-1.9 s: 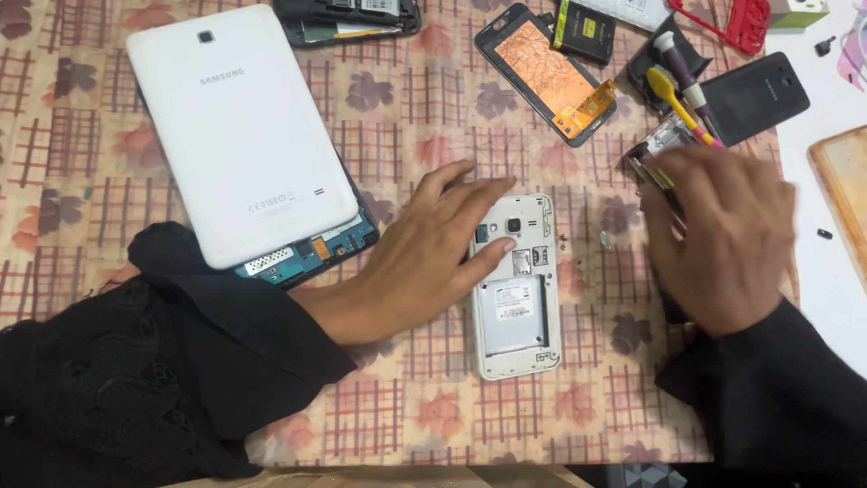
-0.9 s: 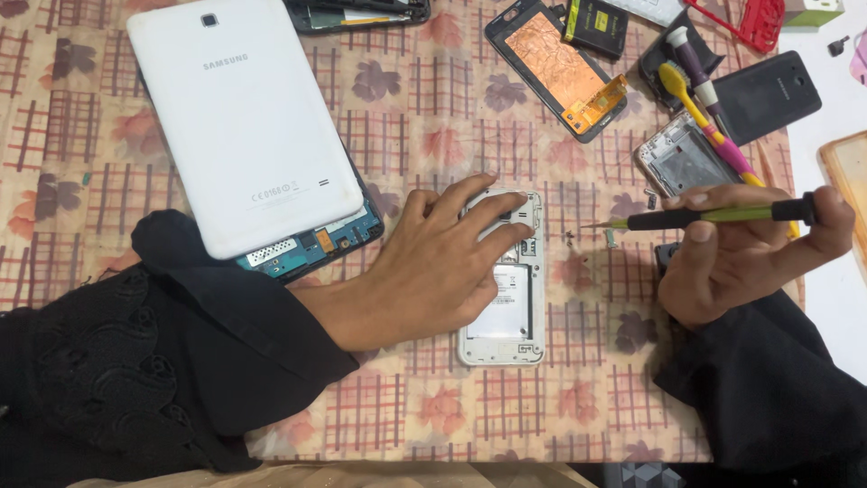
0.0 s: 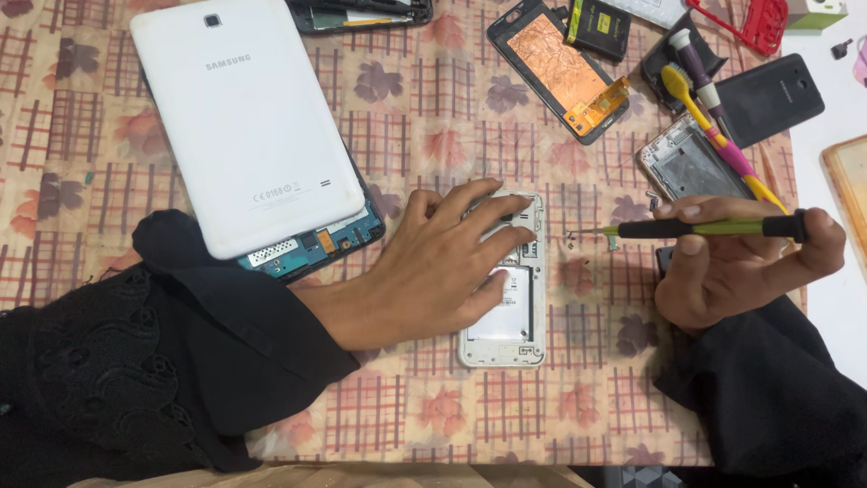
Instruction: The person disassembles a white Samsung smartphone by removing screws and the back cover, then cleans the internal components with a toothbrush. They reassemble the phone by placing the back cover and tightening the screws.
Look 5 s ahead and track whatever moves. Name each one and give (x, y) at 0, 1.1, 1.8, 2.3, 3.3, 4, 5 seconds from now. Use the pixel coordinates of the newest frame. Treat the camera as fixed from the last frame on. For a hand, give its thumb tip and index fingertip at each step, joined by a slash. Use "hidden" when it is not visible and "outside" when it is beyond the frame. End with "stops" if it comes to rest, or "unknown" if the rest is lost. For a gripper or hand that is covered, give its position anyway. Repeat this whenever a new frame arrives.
green and black screwdriver: (694, 229) (634, 381) (633, 391) (666, 352) (668, 335) (679, 341) (681, 359)
left hand: (493, 277)/(521, 233) (506, 339)/(539, 241) (505, 339)/(536, 243) (508, 314)/(539, 314) (507, 340)/(511, 331) (517, 313)/(509, 297) (529, 304)/(534, 262)
right hand: (691, 230)/(809, 225) (630, 390)/(726, 392) (728, 414)/(643, 394) (661, 344)/(806, 338) (637, 338)/(807, 352) (649, 332)/(828, 365) (625, 368)/(826, 409)

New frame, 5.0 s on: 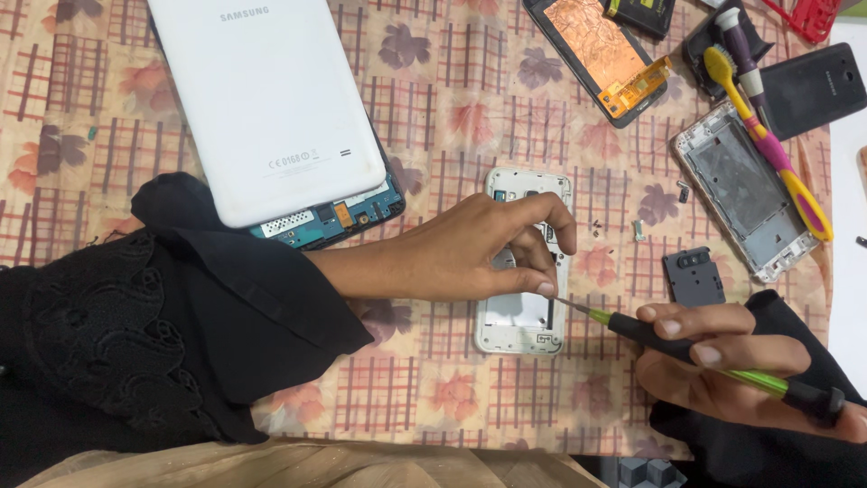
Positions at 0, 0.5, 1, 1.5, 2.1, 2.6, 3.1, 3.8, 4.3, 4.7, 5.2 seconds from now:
white opened smartphone: (524, 262) (523, 263) (524, 263) (525, 261) (526, 261) (525, 263) (523, 260) (512, 248) (510, 247) (509, 246) (504, 243)
green and black screwdriver: (698, 355) (695, 365) (691, 366) (679, 393) (669, 399) (648, 402) (584, 365) (587, 373) (597, 358) (586, 370) (574, 378)
left hand: (552, 290)/(560, 249) (549, 296)/(575, 247) (569, 280)/(586, 233) (566, 277)/(584, 233) (567, 280)/(584, 233) (562, 321)/(587, 255) (505, 365)/(524, 305) (498, 347)/(512, 301) (497, 345)/(518, 298) (495, 339)/(512, 297) (494, 339)/(510, 296)
right hand: (639, 361)/(846, 413) (637, 370)/(813, 413) (838, 417)/(694, 354) (651, 391)/(686, 369) (770, 420)/(656, 392) (728, 412)/(620, 377) (636, 373)/(558, 343) (588, 396)/(582, 342) (638, 396)/(589, 343) (625, 385)/(575, 345) (563, 401)/(558, 356)

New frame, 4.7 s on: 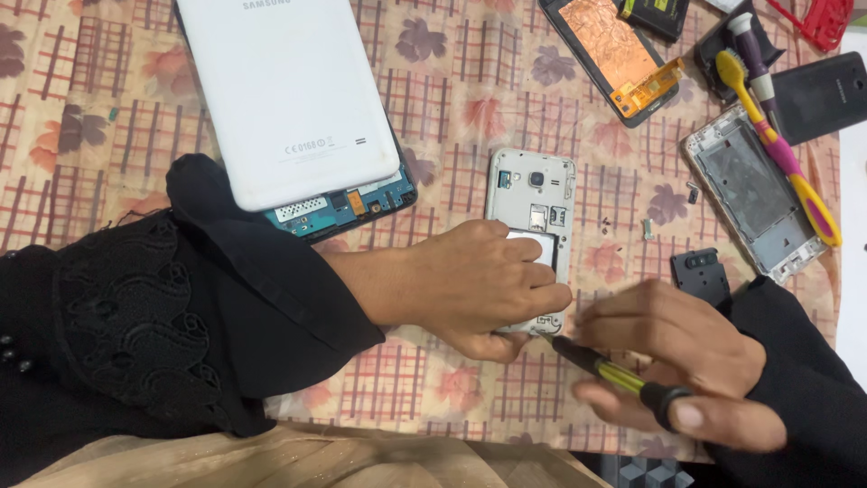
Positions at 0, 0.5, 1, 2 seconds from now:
right hand: (650, 389)/(600, 347) (587, 402)/(587, 358) (664, 391)/(580, 331) (639, 381)/(581, 331)

